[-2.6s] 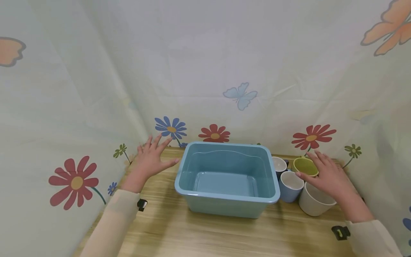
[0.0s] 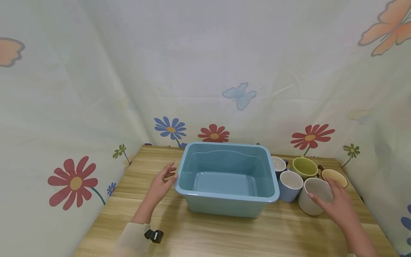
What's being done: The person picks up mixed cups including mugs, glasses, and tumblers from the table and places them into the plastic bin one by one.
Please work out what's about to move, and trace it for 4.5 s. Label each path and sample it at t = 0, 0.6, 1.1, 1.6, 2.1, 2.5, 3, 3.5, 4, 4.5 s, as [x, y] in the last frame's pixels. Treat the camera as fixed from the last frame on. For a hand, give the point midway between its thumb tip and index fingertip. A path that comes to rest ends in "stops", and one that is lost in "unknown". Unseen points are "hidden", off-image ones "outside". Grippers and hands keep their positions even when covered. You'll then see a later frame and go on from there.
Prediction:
right hand: [311, 183] [313, 187] [317, 190] [316, 190] [315, 190] stops

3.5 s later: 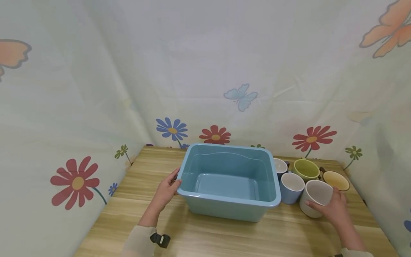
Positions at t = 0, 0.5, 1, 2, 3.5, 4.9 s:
large white mug: [317, 198] [316, 198] [316, 199] [319, 201] [333, 192] [333, 178]
right hand: [314, 192] [315, 193] [314, 193] [318, 195] [333, 183] [331, 167]

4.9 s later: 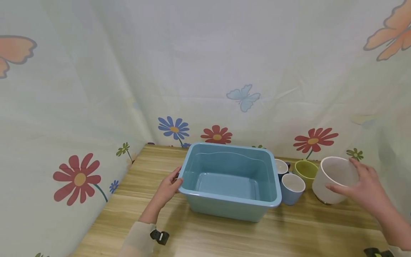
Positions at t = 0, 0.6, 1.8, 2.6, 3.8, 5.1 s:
large white mug: [335, 180] [326, 169] [298, 155] [281, 149] [249, 138] [221, 144]
right hand: [332, 169] [322, 160] [293, 149] [276, 143] [245, 131] [217, 138]

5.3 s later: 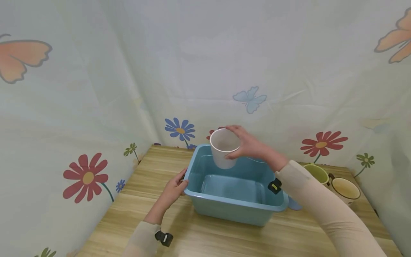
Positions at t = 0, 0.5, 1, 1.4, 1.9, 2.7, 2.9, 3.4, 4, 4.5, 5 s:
large white mug: [225, 148] [220, 155] [218, 159] [217, 160] [216, 162] [213, 166] [212, 167] [210, 171] [209, 175] [209, 176] [209, 178]
right hand: [221, 142] [214, 150] [213, 152] [212, 153] [210, 155] [208, 158] [208, 159] [205, 163] [204, 166] [204, 168] [203, 170]

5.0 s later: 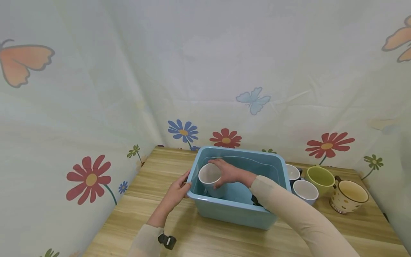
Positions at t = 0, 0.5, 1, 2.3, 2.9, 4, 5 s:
right hand: [206, 172] [206, 174] [206, 176] [208, 178] [212, 179] [207, 177] [208, 177]

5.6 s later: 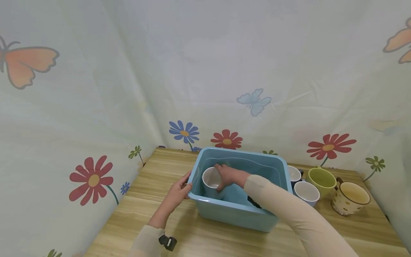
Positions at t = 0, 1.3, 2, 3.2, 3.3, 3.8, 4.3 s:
right hand: [211, 176] [209, 175] [209, 174] [224, 163] [227, 162] [239, 161] [250, 164]

